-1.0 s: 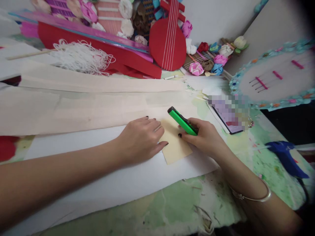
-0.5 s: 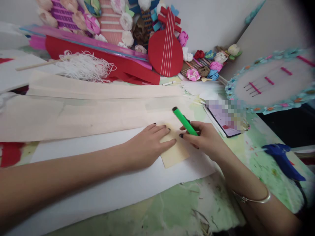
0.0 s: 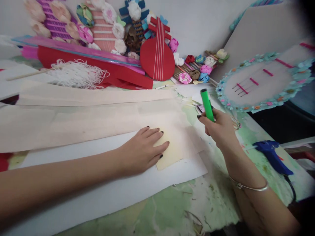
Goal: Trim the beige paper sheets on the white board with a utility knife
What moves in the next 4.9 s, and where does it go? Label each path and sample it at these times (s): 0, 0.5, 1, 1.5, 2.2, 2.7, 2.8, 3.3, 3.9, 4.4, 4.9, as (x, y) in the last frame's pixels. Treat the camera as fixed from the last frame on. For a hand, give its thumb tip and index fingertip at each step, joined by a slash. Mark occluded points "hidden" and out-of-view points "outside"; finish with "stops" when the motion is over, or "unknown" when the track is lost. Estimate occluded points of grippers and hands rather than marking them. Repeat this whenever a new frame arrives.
green utility knife: (187, 119) (195, 116) (227, 108) (204, 112) (205, 114) (205, 117) (205, 118) (208, 120) (208, 122) (200, 128) (198, 129)
left hand: (160, 153)/(167, 145) (162, 153)/(169, 145) (168, 159)/(171, 145) (171, 162)/(173, 139) (171, 162)/(173, 137) (166, 153)/(173, 138) (164, 151)/(173, 138) (169, 157)/(173, 138) stops

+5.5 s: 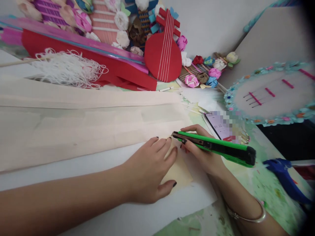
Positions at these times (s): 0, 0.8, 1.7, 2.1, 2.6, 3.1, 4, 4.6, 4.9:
green utility knife: (213, 146) (217, 158) (217, 160) (217, 160) (217, 163) (216, 163) (220, 166) stops
right hand: (185, 141)/(183, 133) (184, 143)/(180, 134) (185, 144)/(182, 137) (185, 145)/(182, 137) (184, 147)/(181, 139) (185, 146)/(181, 139) stops

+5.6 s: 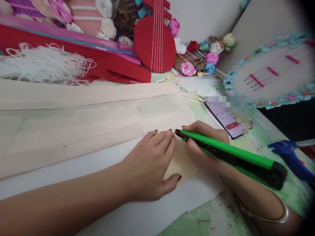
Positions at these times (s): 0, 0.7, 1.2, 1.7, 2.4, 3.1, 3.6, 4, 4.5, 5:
green utility knife: (228, 155) (234, 157) (235, 156) (235, 156) (238, 157) (240, 157) (221, 150) (218, 149) (220, 152) (223, 155)
right hand: (188, 140)/(184, 133) (189, 141)/(185, 135) (191, 140)/(185, 135) (190, 141)/(186, 135) (192, 141)/(186, 136) (194, 141)/(188, 136) (186, 136)/(182, 128) (184, 136)/(181, 127) (185, 139)/(182, 130) (187, 140)/(183, 133)

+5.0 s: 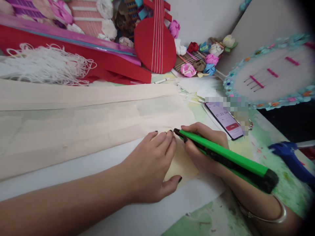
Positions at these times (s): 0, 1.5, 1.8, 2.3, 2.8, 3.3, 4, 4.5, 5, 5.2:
green utility knife: (223, 157) (244, 161) (243, 161) (238, 155) (234, 165) (237, 162) (237, 171) (239, 173) (240, 173) (242, 174)
left hand: (180, 175)/(175, 141) (180, 176)/(176, 141) (180, 176)/(176, 141) (186, 187)/(176, 142) (185, 190)/(175, 143) stops
right hand: (187, 141)/(183, 134) (194, 145)/(188, 140) (194, 145)/(188, 141) (187, 140)/(187, 139) (188, 145)/(187, 140) (188, 143)/(187, 141) (189, 147)/(187, 143) stops

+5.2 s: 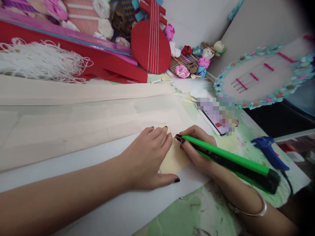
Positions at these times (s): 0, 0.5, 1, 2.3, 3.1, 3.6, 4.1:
green utility knife: (226, 161) (227, 161) (231, 164) (236, 169) (243, 174) (247, 178) (247, 179)
left hand: (178, 177)/(171, 139) (177, 178)/(173, 141) (177, 177)/(174, 142) (176, 176)/(174, 142) (176, 176)/(175, 143) (177, 176)/(180, 149) (177, 177)/(180, 149)
right hand: (183, 143)/(181, 138) (183, 143)/(182, 138) (185, 144)/(183, 140) (189, 148)/(187, 145) (193, 151)/(190, 149) stops

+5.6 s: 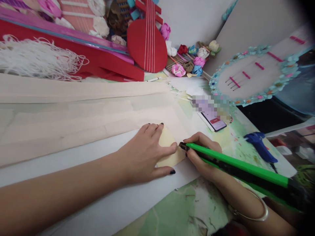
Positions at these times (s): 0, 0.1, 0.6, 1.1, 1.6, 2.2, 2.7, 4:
green utility knife: (240, 172) (239, 171) (241, 173) (243, 175) (249, 179) (252, 180) (253, 181) (255, 175)
right hand: (190, 149)/(187, 146) (190, 149)/(186, 147) (190, 150)/(187, 147) (191, 152)/(189, 151) (192, 154)/(191, 153) (195, 156)/(192, 156) (196, 158)/(193, 158) (198, 150)/(196, 146)

